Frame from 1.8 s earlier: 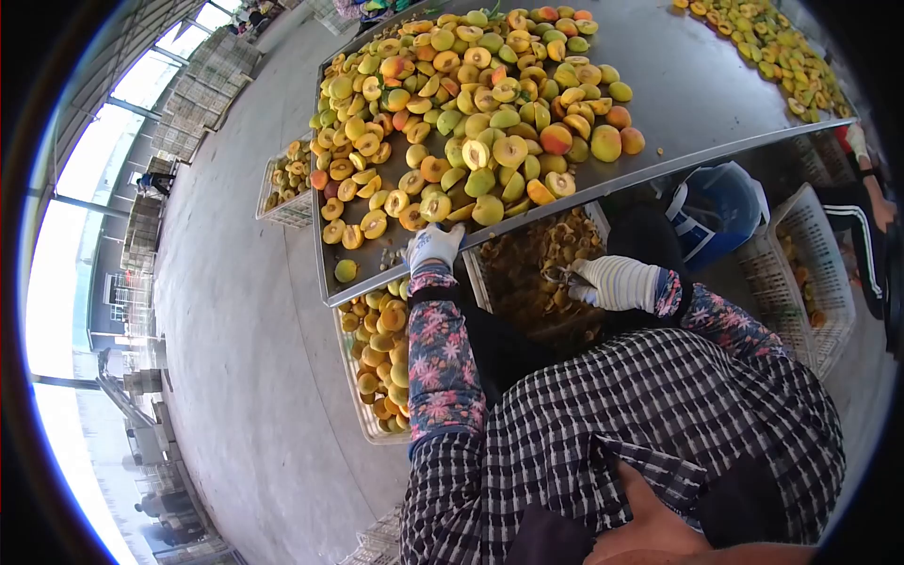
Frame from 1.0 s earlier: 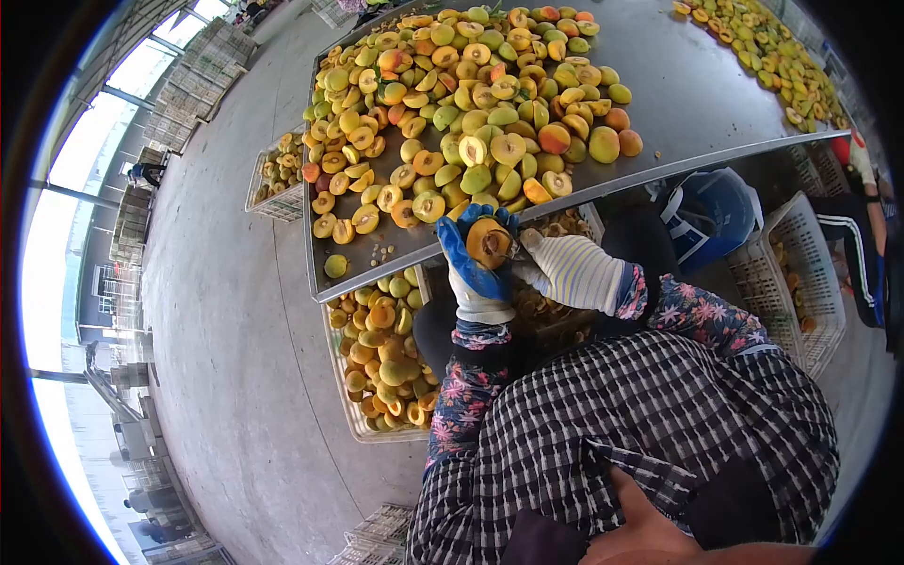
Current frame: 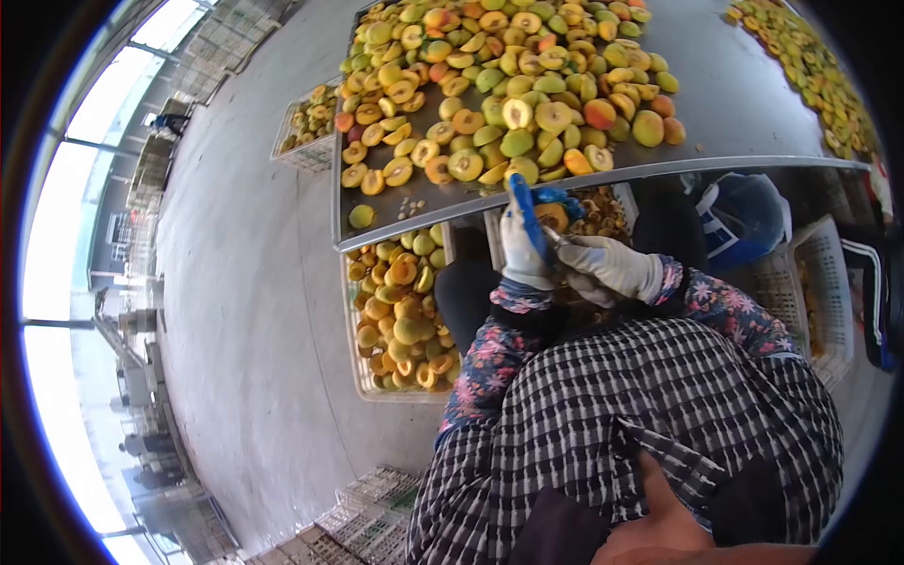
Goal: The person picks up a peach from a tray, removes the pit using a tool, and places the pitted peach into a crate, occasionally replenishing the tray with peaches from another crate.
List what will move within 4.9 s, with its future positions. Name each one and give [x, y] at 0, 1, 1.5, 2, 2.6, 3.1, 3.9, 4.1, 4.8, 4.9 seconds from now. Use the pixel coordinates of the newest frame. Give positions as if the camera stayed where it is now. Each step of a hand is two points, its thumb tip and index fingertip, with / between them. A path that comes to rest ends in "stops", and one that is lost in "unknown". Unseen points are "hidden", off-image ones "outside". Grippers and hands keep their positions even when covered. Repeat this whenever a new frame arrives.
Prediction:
metal pitting tool: [555, 239] [588, 189] [587, 182] [564, 202] [547, 214] [556, 217] [551, 224] stops
left hand: [512, 178]/[549, 194] [566, 227]/[568, 209] [371, 329]/[357, 313] [397, 330]/[366, 326] [370, 364]/[345, 375] [385, 363]/[364, 356] [397, 249]/[372, 248] [394, 250]/[377, 249] [421, 228]/[421, 212] [423, 222]/[420, 210]
right hand: [561, 244]/[563, 273] [599, 199]/[596, 219] [597, 195]/[594, 213] [569, 210]/[575, 226] [554, 224]/[560, 238] [561, 227]/[568, 241] [556, 234]/[567, 248] [556, 237]/[567, 250] [551, 236]/[563, 247] [550, 236]/[561, 246]

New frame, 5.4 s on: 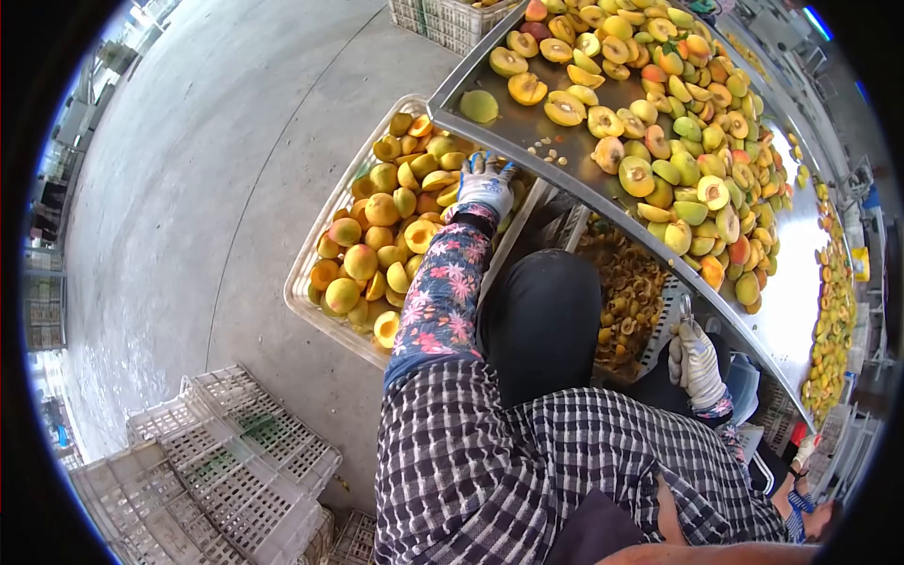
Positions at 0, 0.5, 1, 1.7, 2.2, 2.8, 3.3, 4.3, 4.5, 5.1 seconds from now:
metal pitting tool: [685, 308] [696, 321] [685, 319] [681, 321] [676, 317] [670, 323] [675, 325] [685, 328] [685, 330] [701, 322]
left hand: [511, 185]/[509, 162] [502, 167]/[480, 148] [493, 207]/[489, 187] [480, 187]/[472, 179] [484, 273]/[469, 264] [428, 315]/[434, 290] [443, 301]/[427, 301] [469, 263]/[467, 261] [452, 269]/[445, 264] [570, 257]/[564, 221]
right hand: [688, 321]/[674, 333] [696, 336]/[682, 345] [686, 333]/[670, 343] [683, 334]/[669, 344] [677, 332]/[665, 340] [671, 335]/[657, 342] [677, 338]/[663, 347] [685, 344]/[672, 350] [686, 343]/[672, 351] [698, 336]/[688, 345]

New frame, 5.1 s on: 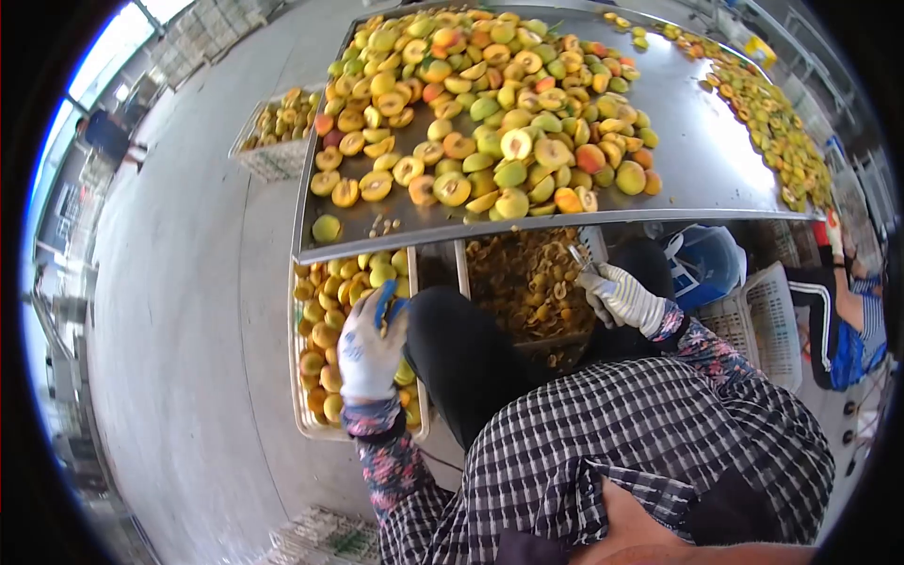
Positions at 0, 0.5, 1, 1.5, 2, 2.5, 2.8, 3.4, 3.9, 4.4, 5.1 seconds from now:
metal pitting tool: [582, 260] [614, 250] [567, 228] [555, 246] [556, 262] [551, 271] [547, 261] [516, 281] [514, 285] [513, 281] [511, 293]
yellow-green peach half: [513, 203] [515, 185] [520, 222] [536, 236] [530, 265] [520, 268] [515, 270] [503, 273] [499, 279] [501, 275] [503, 285]
left hand: [405, 310]/[388, 289] [534, 199]/[498, 173] [488, 203]/[519, 190] [510, 210]/[540, 207] [509, 236]/[535, 238] [514, 260]/[515, 249] [505, 255]/[496, 231] [461, 258]/[502, 246] [456, 258]/[496, 252] [458, 260]/[500, 250] [464, 253]/[509, 261]
right hand: [584, 275]/[588, 286] [617, 267]/[617, 282] [574, 256]/[576, 245] [569, 271]/[569, 248] [570, 280]/[560, 265] [552, 299]/[551, 281] [549, 281]/[532, 261] [533, 306]/[536, 280] [522, 307]/[519, 288] [525, 307]/[524, 283] [515, 306]/[509, 301]

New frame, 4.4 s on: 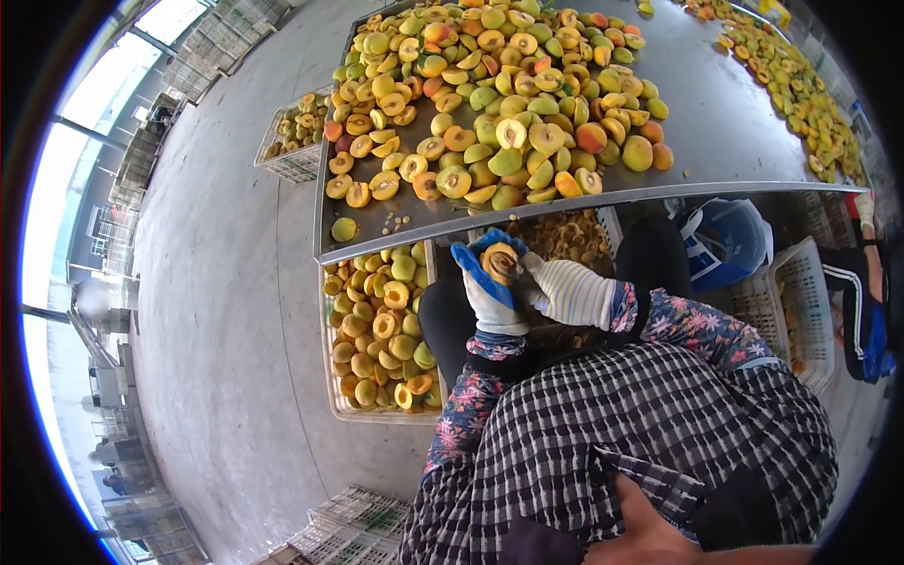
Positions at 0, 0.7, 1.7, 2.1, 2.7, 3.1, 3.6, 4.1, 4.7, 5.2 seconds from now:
metal pitting tool: [510, 267] [520, 279] [522, 285] [520, 295] [518, 293] [517, 290] [517, 289] [537, 280] [552, 289] [564, 288]
yellow-green peach half: [499, 261] [504, 271] [500, 273] [503, 278] [503, 280] [503, 280] [505, 278] [444, 296] hidden hidden
left hand: [454, 249]/[496, 236] [460, 242]/[509, 247] [457, 238]/[505, 248] [504, 254]/[506, 249] [456, 241]/[508, 260] [457, 245]/[508, 260] [464, 230]/[514, 261] [390, 273]/[434, 272] [417, 342]/[415, 329] [404, 228]/[391, 215]
right hand: [523, 292]/[522, 268] [524, 291]/[519, 286] [529, 297]/[527, 277] [521, 308]/[517, 291] [524, 310]/[519, 290] [526, 314]/[528, 306] [522, 301]/[530, 320] [548, 293]/[559, 305] [559, 302]/[569, 307] [570, 308]/[571, 305]

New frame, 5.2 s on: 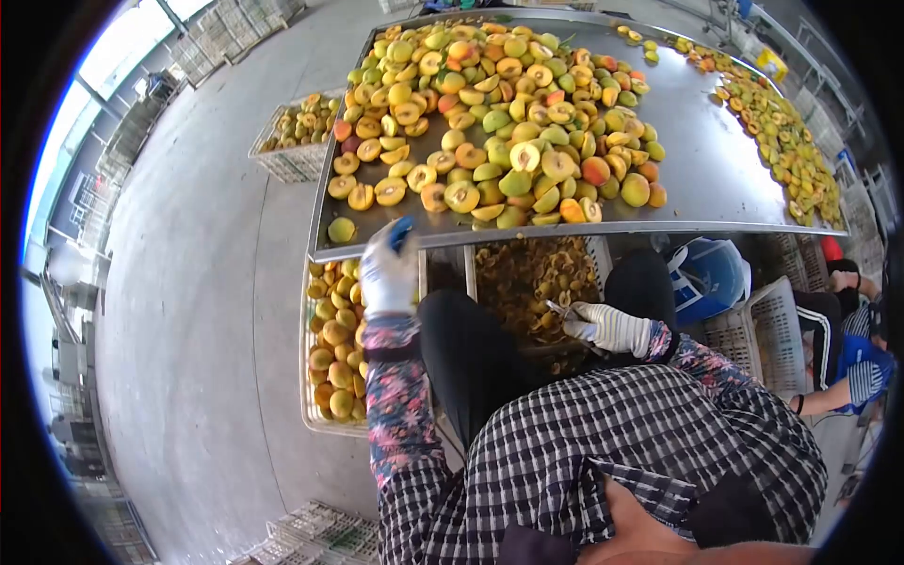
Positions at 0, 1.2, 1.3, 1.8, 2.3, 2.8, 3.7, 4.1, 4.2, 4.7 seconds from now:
metal pitting tool: [559, 309] [561, 241] [545, 253] [537, 285] [532, 300] [528, 297] [523, 298] [521, 300] stops
yellow peach half: hidden [516, 265] [517, 265] [521, 278] [517, 290] stops
left hand: [413, 233]/[400, 219] [491, 247]/[501, 227] [514, 252]/[506, 233] [493, 249]/[516, 252] [492, 254]/[514, 264] [494, 259]/[509, 256] [483, 249]/[513, 258] [489, 250]/[509, 258] stops
right hand: [565, 328]/[564, 327] [555, 267]/[551, 258] [554, 283]/[557, 270] [555, 300]/[553, 277] [547, 317]/[546, 301] [545, 321]/[542, 305] [527, 317]/[521, 324] [524, 321]/[518, 321] [522, 324]/[515, 314] [524, 320]/[514, 310]

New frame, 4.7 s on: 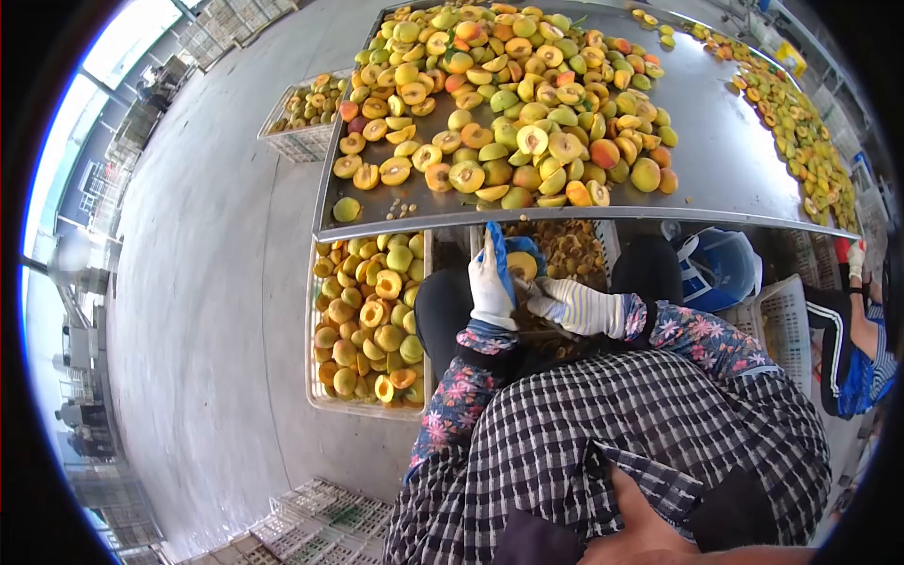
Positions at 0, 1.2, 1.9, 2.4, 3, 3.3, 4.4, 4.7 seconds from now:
metal pitting tool: [528, 285] [529, 266] [519, 295] [567, 271] [552, 284] [547, 290] [575, 282] [593, 275]
yellow peach half: [521, 267] [474, 266] [483, 268] [379, 345] [390, 388] hidden hidden hidden
left hand: [493, 231]/[514, 240] [438, 235]/[467, 237] [438, 245]/[479, 242] [361, 339]/[363, 321] [408, 397]/[401, 380] [392, 381]/[385, 365] [446, 219]/[438, 200] [504, 185]/[501, 170]
right hand: [530, 300]/[521, 290] [547, 266]/[548, 293] [528, 308]/[535, 285] [577, 287]/[581, 267] [560, 303]/[572, 286] [558, 306]/[563, 282] [580, 302]/[587, 280] [595, 291]/[600, 275]

